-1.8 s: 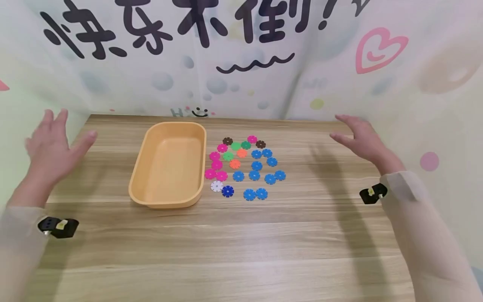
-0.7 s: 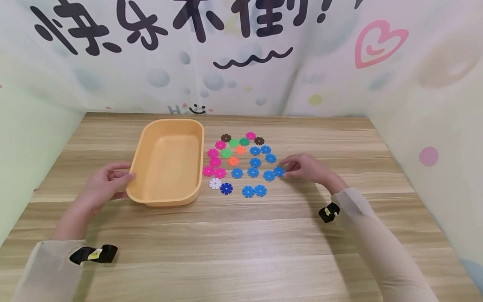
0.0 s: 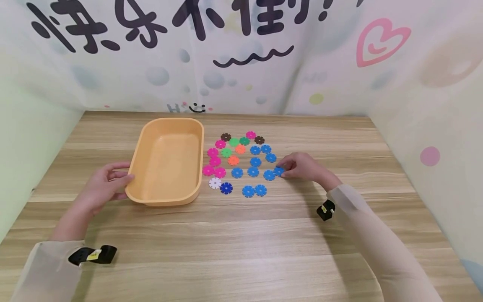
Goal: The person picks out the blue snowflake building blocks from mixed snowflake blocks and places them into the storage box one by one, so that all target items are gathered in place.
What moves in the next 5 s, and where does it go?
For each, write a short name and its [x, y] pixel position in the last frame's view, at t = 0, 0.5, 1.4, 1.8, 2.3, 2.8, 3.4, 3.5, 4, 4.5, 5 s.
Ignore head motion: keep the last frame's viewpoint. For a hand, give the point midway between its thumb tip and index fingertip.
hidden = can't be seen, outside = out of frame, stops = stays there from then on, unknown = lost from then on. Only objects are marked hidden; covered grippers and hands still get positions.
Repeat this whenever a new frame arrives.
blue snowflake block: [278, 171] [278, 171] [278, 170] [277, 170] [261, 163] [228, 157] [189, 159] [185, 160] [169, 169] [158, 175] [153, 183]
right hand: [278, 171] [279, 171] [278, 170] [277, 166] [260, 158] [227, 154] [186, 155] [181, 155] [167, 162] [155, 169] [152, 177]

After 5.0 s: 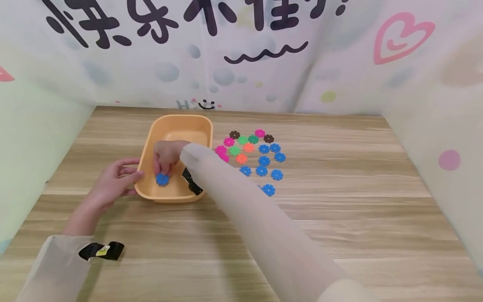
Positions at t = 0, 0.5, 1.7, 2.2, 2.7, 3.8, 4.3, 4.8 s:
right hand: [161, 174] [161, 175] [187, 143] [227, 163] [253, 183] [254, 192] stops

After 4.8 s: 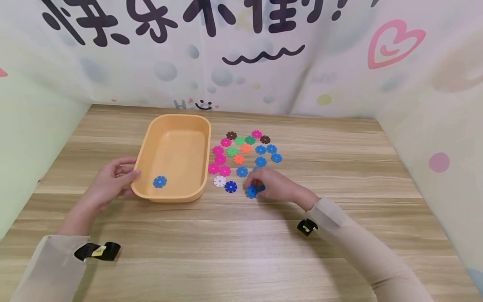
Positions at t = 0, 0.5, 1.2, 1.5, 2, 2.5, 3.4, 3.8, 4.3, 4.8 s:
blue snowflake block: [251, 192] [252, 189] [233, 171] [216, 163] [189, 155] [172, 153] [164, 163] [164, 166] stops
right hand: [249, 193] [249, 186] [230, 167] [213, 159] [186, 150] [170, 147] [162, 156] [163, 161] stops

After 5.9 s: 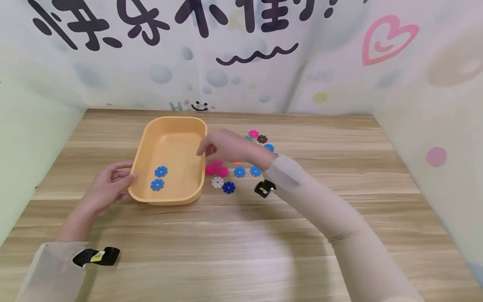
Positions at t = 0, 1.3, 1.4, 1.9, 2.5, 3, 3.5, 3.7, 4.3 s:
blue snowflake block: hidden [264, 190] [264, 190] [264, 191] [264, 191] [263, 192] [263, 191] [259, 188] [231, 175]
right hand: [201, 159] [262, 192] [262, 192] [262, 192] [262, 192] [262, 192] [261, 187] [256, 185] [228, 170]

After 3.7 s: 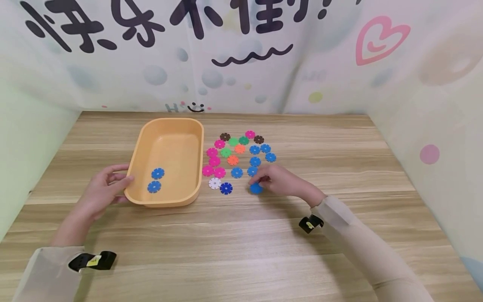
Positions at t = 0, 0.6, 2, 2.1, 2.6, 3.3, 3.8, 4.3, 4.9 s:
blue snowflake block: [256, 189] [228, 175] [158, 145] [156, 145] [158, 148] [164, 160] [162, 161] stops
right hand: [253, 185] [225, 171] [156, 139] [155, 139] [158, 144] [161, 154] [160, 152] [161, 147] [161, 128]

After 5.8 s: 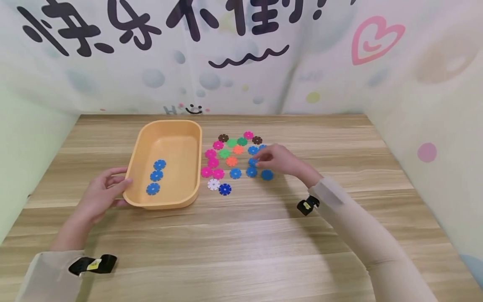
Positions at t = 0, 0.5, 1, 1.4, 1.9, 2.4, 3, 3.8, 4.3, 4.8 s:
blue snowflake block: [267, 175] [267, 175] [267, 174] [267, 175] [267, 174] [268, 172] [257, 169] [210, 155] [185, 148] [163, 145]
right hand: [254, 163] [264, 174] [264, 175] [265, 175] [266, 175] [267, 173] [257, 165] [209, 151] [183, 144] [162, 139]

